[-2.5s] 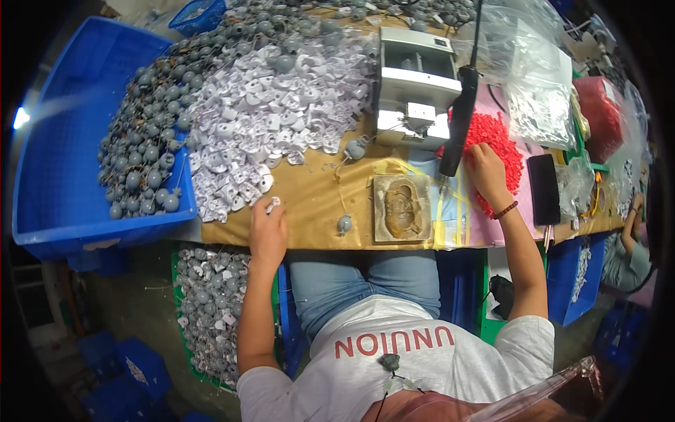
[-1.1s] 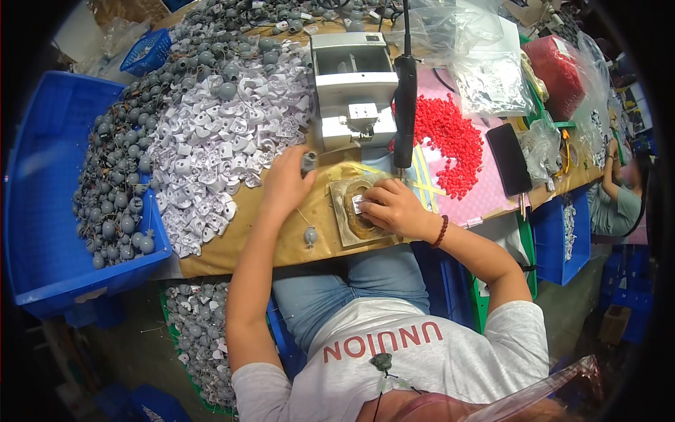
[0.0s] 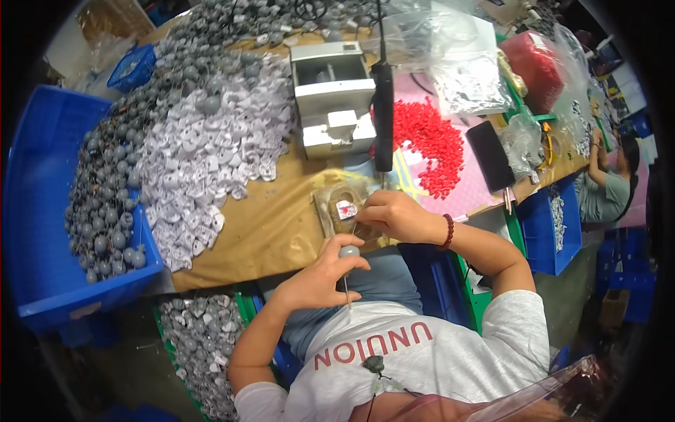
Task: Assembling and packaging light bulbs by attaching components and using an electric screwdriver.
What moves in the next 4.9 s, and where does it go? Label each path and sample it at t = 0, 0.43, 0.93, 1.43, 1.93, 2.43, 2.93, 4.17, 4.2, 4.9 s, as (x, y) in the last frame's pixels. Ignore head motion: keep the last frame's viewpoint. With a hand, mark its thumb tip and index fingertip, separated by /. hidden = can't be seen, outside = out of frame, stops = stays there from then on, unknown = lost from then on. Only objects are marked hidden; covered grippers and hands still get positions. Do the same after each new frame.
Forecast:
black electric screwdriver: (383, 116) (383, 116) (383, 116) (383, 116) (383, 116) (383, 116) (383, 116) (440, 85) (436, 78) (353, 91)
gray wired bulb pair: (349, 252) (344, 243) (339, 233) (331, 230) (381, 194) (391, 188) (350, 200) (345, 201) (343, 201) (349, 207)
left hand: (356, 300)/(365, 270) (362, 279)/(358, 255) (339, 247)/(345, 240) (330, 242)/(334, 230) (340, 231)/(344, 212) (338, 229)/(346, 211) (338, 229)/(344, 214) (341, 220)/(337, 203) (341, 220)/(337, 202) (348, 217)/(342, 199)
right hand: (368, 228)/(359, 222) (359, 223)/(349, 214) (355, 233)/(352, 221) (354, 231)/(353, 222) (399, 200)/(385, 183) (385, 195)/(381, 181) (352, 205)/(355, 195) (375, 108)/(408, 60) (371, 101)/(404, 48) (324, 132)/(334, 106)

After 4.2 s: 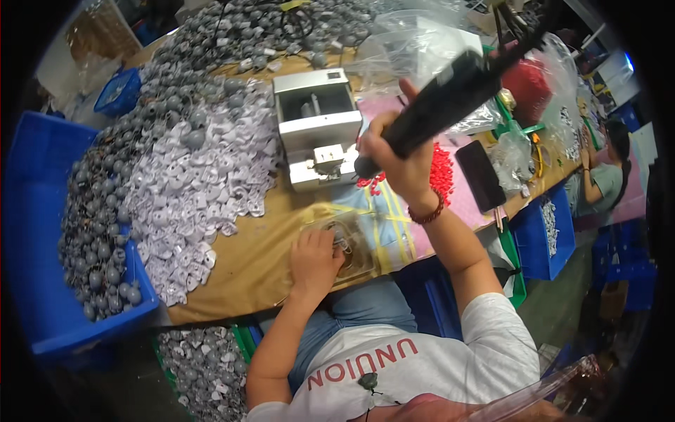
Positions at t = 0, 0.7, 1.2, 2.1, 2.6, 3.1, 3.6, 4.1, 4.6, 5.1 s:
black electric screwdriver: (430, 113) (344, 127) (373, 180) (371, 213) (395, 145) (373, 140) stops
white plastic housing: (340, 244) (340, 244) (340, 244) (340, 244) (340, 244) (325, 257) (310, 270) (294, 283) hidden hidden
gray wired bulb pair: (336, 232) (341, 238) (340, 242) (341, 236) (341, 233) (342, 235) (343, 233) (298, 272) hidden hidden
left hand: (335, 252)/(330, 235) (341, 249)/(335, 232) (340, 246)/(333, 236) (343, 249)/(333, 236) (341, 249)/(333, 231) (341, 251)/(335, 234) (342, 249)/(336, 232) (299, 289)/(287, 274) (191, 403)/(177, 396) (262, 220)/(255, 205)
right hand: (364, 140)/(398, 81) (316, 171)/(325, 143) (328, 223)/(333, 213) (330, 243)/(331, 232) (376, 158)/(389, 138) (345, 227)/(342, 222) (344, 206)/(341, 207) (375, 191)/(369, 191) (416, 170)/(412, 163) (406, 174)/(404, 169)

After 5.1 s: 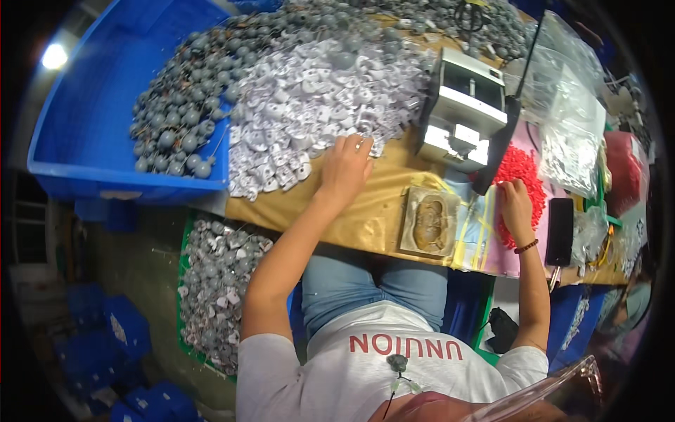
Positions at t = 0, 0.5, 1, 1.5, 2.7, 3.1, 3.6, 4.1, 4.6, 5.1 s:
white plastic housing: (360, 142) (365, 190) (396, 203) (427, 218) hidden (436, 213) stops
gray wired bulb pair: hidden hidden hidden hidden (410, 213) (407, 235) (411, 236) (442, 229) (469, 222) (447, 211)
small red plastic piece: hidden (501, 184) (474, 202) hidden hidden (431, 218) hidden hidden hidden hidden
left hand: (369, 162)/(371, 145) (363, 205)/(368, 198) (423, 233)/(439, 226) (402, 124)/(407, 114) (421, 223)/(416, 170) (412, 246)/(411, 220) (414, 246)/(415, 221) (410, 237)/(419, 213) (415, 238)/(430, 219) (417, 237)/(429, 220)
right hand: (504, 191)/(503, 186) (500, 191)/(501, 184) (475, 206)/(479, 201) (431, 235)/(431, 222) (426, 215)/(414, 207) (435, 236)/(434, 228) (435, 234)/(431, 220) (443, 240)/(432, 220) (465, 234)/(465, 216) (449, 221)/(446, 199)

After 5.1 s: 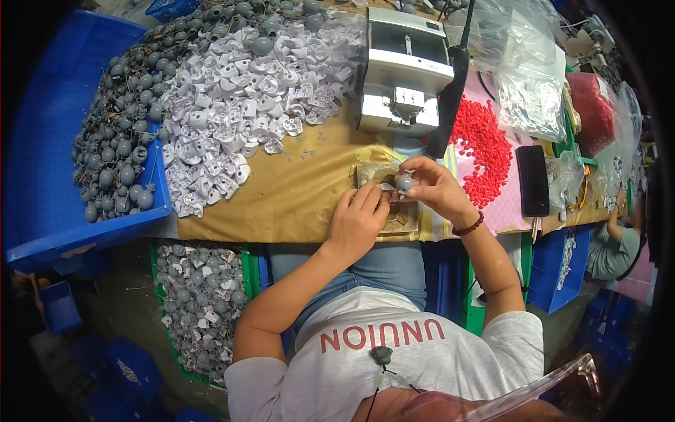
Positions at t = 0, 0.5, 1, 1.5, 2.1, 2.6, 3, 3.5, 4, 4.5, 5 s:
black electric screwdriver: (448, 102) (448, 102) (451, 99) (464, 38) (454, 127) (464, 172) (453, 162) (449, 106) stops
green crate of gray bulb assemblies: (202, 311) (202, 311) (202, 311) (202, 311) (202, 311) (202, 311) (202, 311) (202, 311) (202, 311) (209, 326) (212, 314)
white plastic housing: (387, 189) (387, 189) (387, 189) (387, 189) (387, 189) (387, 189) (387, 189) (389, 202) (268, 299) hidden hidden
gray wired bulb pair: (404, 183) (392, 180) (391, 183) (393, 181) (391, 184) (391, 183) (388, 183) (392, 189) (284, 265) hidden hidden
left hand: (377, 216)/(386, 196) (385, 207)/(388, 189) (386, 201)/(389, 182) (386, 201)/(387, 181) (386, 200)/(384, 182) (386, 202)/(389, 182) (386, 198)/(387, 177) (386, 204)/(385, 187) (295, 276)/(269, 265) (213, 393)/(210, 396) (222, 379)/(220, 374)
right hand: (408, 194)/(400, 170) (394, 191)/(395, 168) (443, 98)/(454, 88) (420, 37)/(430, 23) (404, 153)/(427, 94) (404, 186)/(411, 157) (407, 183)/(410, 180) (397, 178)/(395, 160) (309, 211)/(292, 198) (257, 278)/(264, 265) (250, 249)/(260, 237)

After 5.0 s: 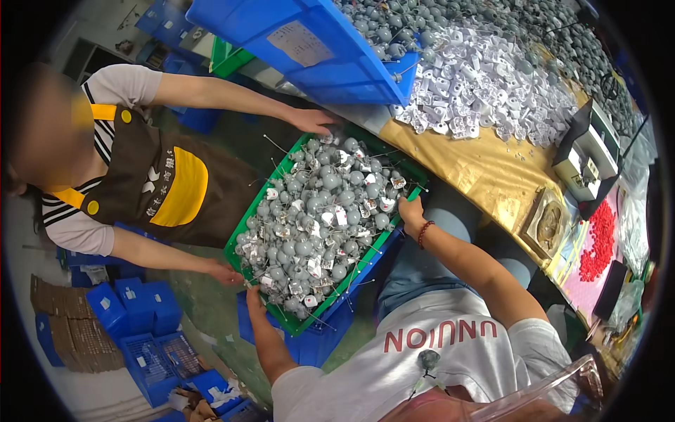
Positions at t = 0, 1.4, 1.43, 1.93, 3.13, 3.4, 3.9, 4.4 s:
green crate of gray bulb assemblies: (322, 222) (386, 269) (396, 268) (568, 211) outside (570, 13) (587, 37) hidden
left hand: (255, 285)/(257, 280) (222, 326)/(214, 308) (221, 323)/(214, 304) (204, 212)/(207, 183) outside outside outside (535, 19)/(533, 18)
right hand: (397, 199)/(407, 198) (509, 272)/(512, 244) (518, 272)/(521, 244) (634, 237)/(629, 224) (595, 32)/(592, 35) unknown

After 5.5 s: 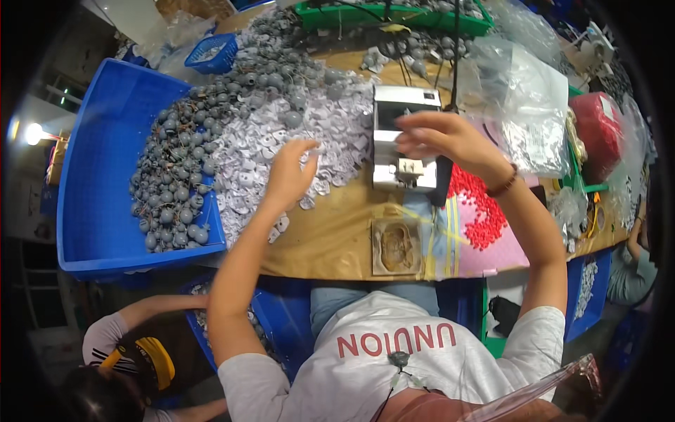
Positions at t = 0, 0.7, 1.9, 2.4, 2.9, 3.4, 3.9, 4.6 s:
gray wired bulb pair: hidden hidden hidden (297, 88) (223, 115) (380, 284) (378, 274) (381, 251)
left hand: (313, 159)/(315, 145) (314, 221)/(311, 206) (396, 254)/(394, 230) (312, 103)/(304, 92) (215, 122)/(210, 98) (372, 299)/(388, 269) (381, 281)/(383, 269) (383, 267)/(392, 248)
right hand: (414, 132)/(397, 125) (471, 209)/(468, 205) (404, 253)/(401, 246) (410, 243)/(410, 229) (402, 255)/(400, 246) (410, 260)/(398, 243) (407, 253)/(399, 246) (410, 260)/(397, 244)

